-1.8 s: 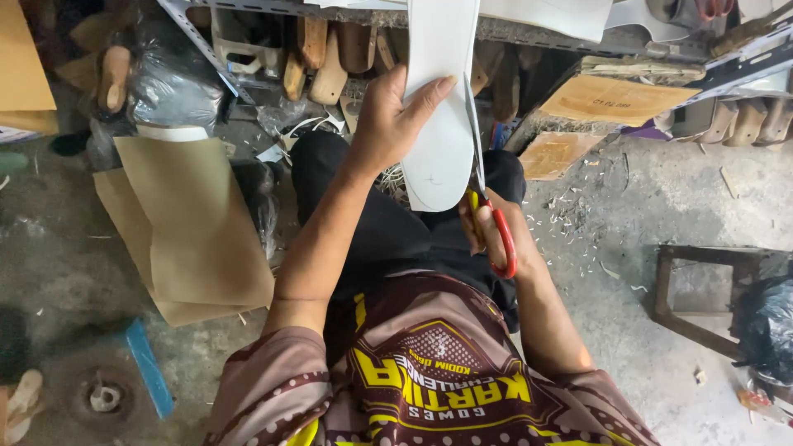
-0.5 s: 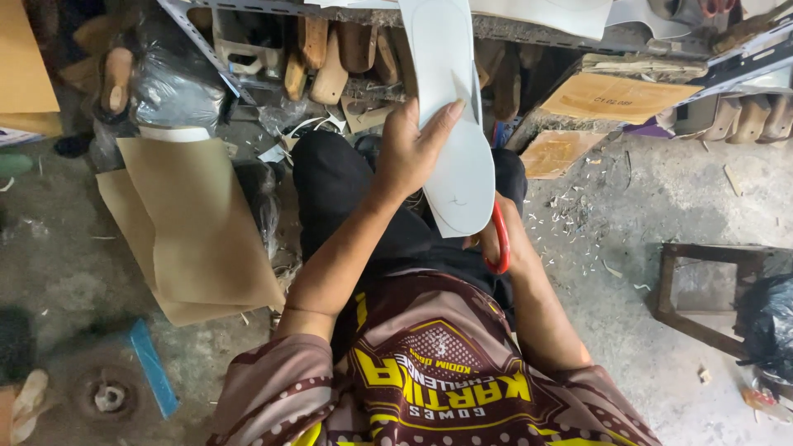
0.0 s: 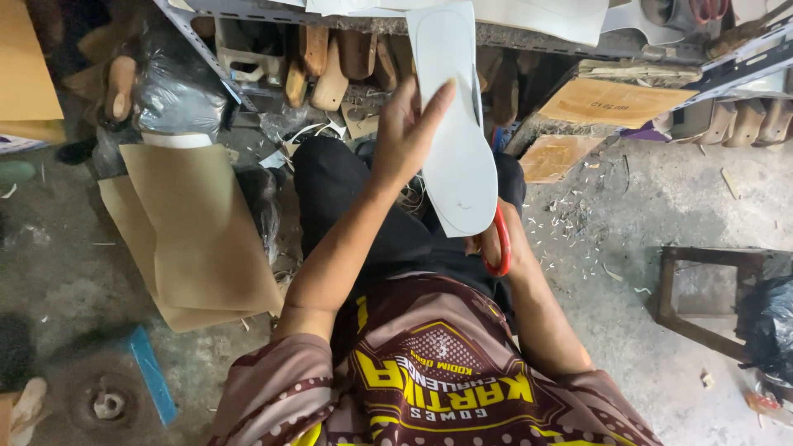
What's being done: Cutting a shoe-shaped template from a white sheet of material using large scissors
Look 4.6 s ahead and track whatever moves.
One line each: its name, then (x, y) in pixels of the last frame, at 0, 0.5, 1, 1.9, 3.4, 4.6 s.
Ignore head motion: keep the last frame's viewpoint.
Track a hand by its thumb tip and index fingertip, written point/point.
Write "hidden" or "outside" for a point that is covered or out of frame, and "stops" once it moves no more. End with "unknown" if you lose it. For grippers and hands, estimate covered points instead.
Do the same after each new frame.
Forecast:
white shoe-shaped sheet template: (452, 120) (459, 126) (470, 147) (467, 150) (438, 161) (405, 175)
large scissors with red and yellow handles: (494, 204) (495, 196) (494, 129) (489, 133) (492, 167) (493, 177)
left hand: (447, 90)/(452, 78) (449, 81)/(423, 112) (459, 98)/(455, 118) (462, 81)/(442, 113) (464, 110)/(453, 128) (449, 133)/(423, 149)
right hand: (477, 220)/(472, 242) (475, 220)/(469, 242) (501, 207)/(494, 224) (485, 192)/(476, 210) (496, 192)/(476, 202) (502, 201)/(486, 214)

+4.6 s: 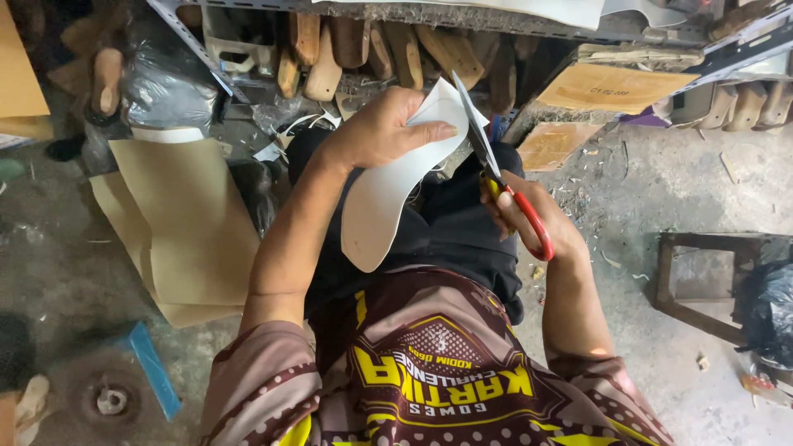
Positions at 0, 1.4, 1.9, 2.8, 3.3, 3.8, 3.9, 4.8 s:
white shoe-shaped sheet template: (401, 171) (407, 106) (395, 101) (394, 87) (395, 73) (388, 63) (385, 62) (399, 67)
large scissors with red and yellow handles: (492, 171) (489, 155) (492, 157) (492, 161) (491, 164) (485, 168) stops
left hand: (446, 127)/(420, 144) (469, 92)/(476, 120) (462, 99)/(468, 128) (461, 105)/(471, 119) (454, 106)/(467, 101) (445, 109)/(461, 98) (442, 108)/(457, 100) (447, 117)/(447, 126)
right hand: (501, 196)/(484, 209) (491, 182)/(459, 184) (494, 185)/(468, 191) (500, 188)/(469, 195) (496, 193)/(463, 194) (500, 196)/(473, 206) (498, 199)/(471, 207) (490, 200)/(467, 210)

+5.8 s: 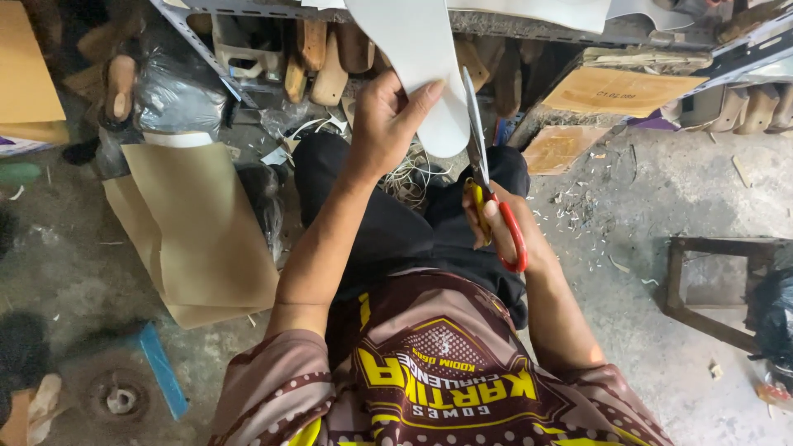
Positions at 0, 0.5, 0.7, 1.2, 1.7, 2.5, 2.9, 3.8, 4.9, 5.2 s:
white shoe-shaped sheet template: (419, 53) (416, 54) (424, 59) (423, 61) (419, 62) (416, 73) (417, 71) (423, 80) (430, 89) (441, 104)
large scissors with red and yellow handles: (482, 175) (481, 174) (484, 172) (483, 172) (482, 171) (500, 145) (486, 183) (486, 180) (491, 171) (494, 171)
left hand: (437, 92)/(440, 88) (437, 93)/(438, 86) (446, 102)/(449, 97) (446, 101)/(447, 99) (444, 99)/(445, 96) (434, 81)/(429, 84) (433, 78)/(436, 65) (439, 82)/(435, 84) (450, 96)/(447, 102) (457, 110)/(454, 114)
right hand: (488, 202)/(465, 209) (485, 200)/(471, 210) (487, 200)/(465, 204) (484, 197)/(470, 210) (481, 196)/(472, 210) (464, 174)/(475, 180) (474, 203)/(470, 214) (475, 199)/(467, 218) (475, 196)/(481, 224) (474, 193)/(477, 204)

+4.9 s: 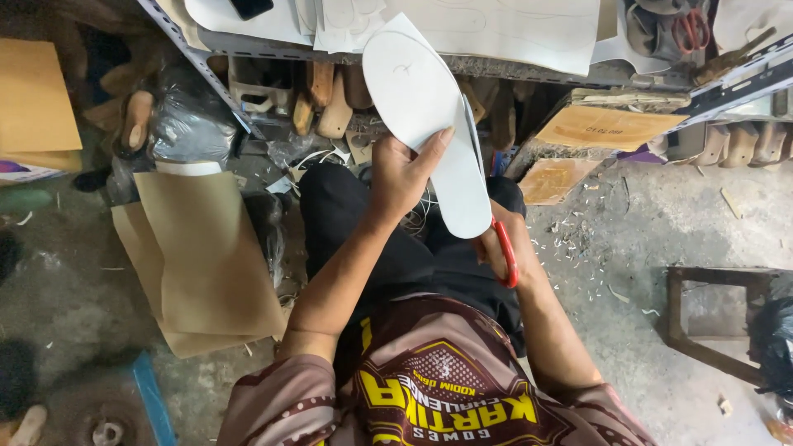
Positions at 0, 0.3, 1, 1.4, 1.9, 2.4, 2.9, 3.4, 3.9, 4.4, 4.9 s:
white shoe-shaped sheet template: (430, 124) (440, 137) (438, 141) (438, 148) (438, 149) (444, 158) (437, 161) (439, 171) (443, 180) (438, 170) (439, 183)
left hand: (449, 130)/(446, 135) (455, 142)/(452, 146) (439, 129)/(436, 126) (441, 116)/(436, 132) (440, 117)/(436, 133) (455, 129)/(446, 143) (447, 130)/(440, 149) (457, 137)/(440, 167) (459, 153)/(442, 182) (454, 142)/(445, 158) (456, 132)/(450, 152)
right hand: (473, 222)/(479, 248) (472, 218)/(475, 229) (472, 222)/(477, 241) (474, 214)/(476, 227) (478, 217)/(474, 236) (474, 218)/(470, 234) (478, 215)/(477, 238) (483, 214)/(472, 230) (484, 211)/(469, 221) (482, 212)/(473, 233) (481, 221)/(464, 229)

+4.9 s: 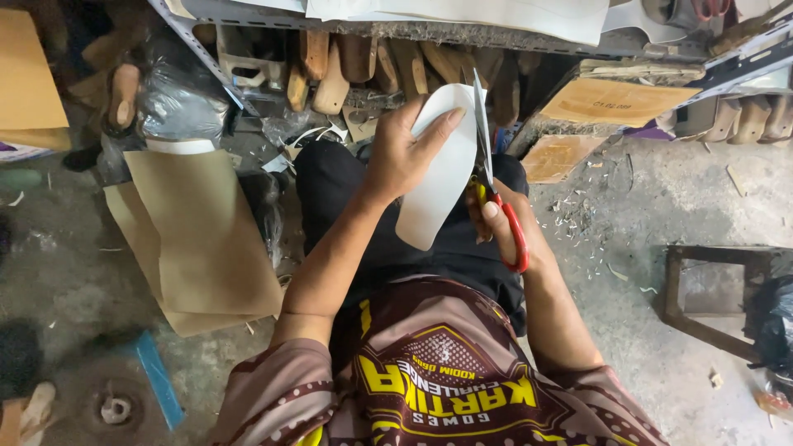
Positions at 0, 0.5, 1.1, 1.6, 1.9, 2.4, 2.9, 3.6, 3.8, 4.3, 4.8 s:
white shoe-shaped sheet template: (441, 165) (432, 177) (420, 179) (408, 185) (407, 186) (423, 139) (401, 123) (400, 130) (398, 129) (394, 126) (390, 124)
large scissors with red and yellow handles: (486, 177) (489, 178) (492, 179) (497, 184) (497, 184) (520, 167) (483, 173) (487, 170) stops
left hand: (460, 110)/(453, 131) (469, 120)/(455, 145) (465, 122)/(451, 145) (462, 139)/(446, 160) (455, 144)/(438, 163) (376, 113)/(418, 123) (453, 110)/(464, 135) (461, 132)/(444, 104) (455, 125)/(443, 102) (448, 117)/(461, 125) (455, 116)/(471, 126)
right hand: (484, 205)/(466, 212) (490, 207)/(468, 206) (494, 206)/(481, 220) (501, 208)/(495, 220) (503, 205)/(499, 224) (521, 184)/(492, 200) (484, 194)/(459, 205) (487, 200)/(460, 195) (488, 198)/(461, 195) (490, 193)/(464, 199) (489, 195)/(467, 203)

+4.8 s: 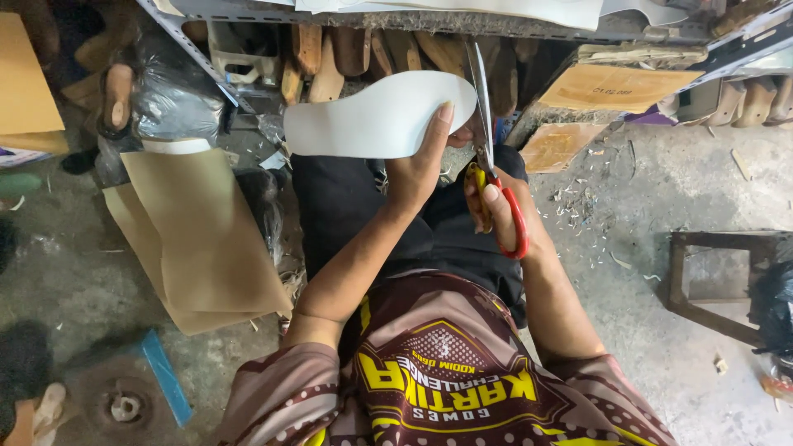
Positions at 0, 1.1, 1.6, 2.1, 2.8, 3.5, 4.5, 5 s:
white shoe-shaped sheet template: (382, 118) (382, 118) (381, 118) (381, 117) (387, 131) (435, 136) outside outside
large scissors with red and yellow handles: (484, 160) (483, 159) (482, 159) (481, 158) (549, 133) (571, 134) (550, 147) (539, 158)
left hand: (448, 108)/(464, 117) (441, 106)/(455, 111) (446, 105)/(457, 109) (428, 99)/(439, 101) (474, 149)/(465, 131) (370, 132)/(362, 107) outside outside
right hand: (485, 188)/(463, 196) (476, 191)/(458, 186) (479, 185)/(459, 191) (478, 185)/(461, 192) (492, 153)/(501, 146) (521, 149)/(533, 146) (526, 156)/(518, 169) (512, 168)/(505, 177)

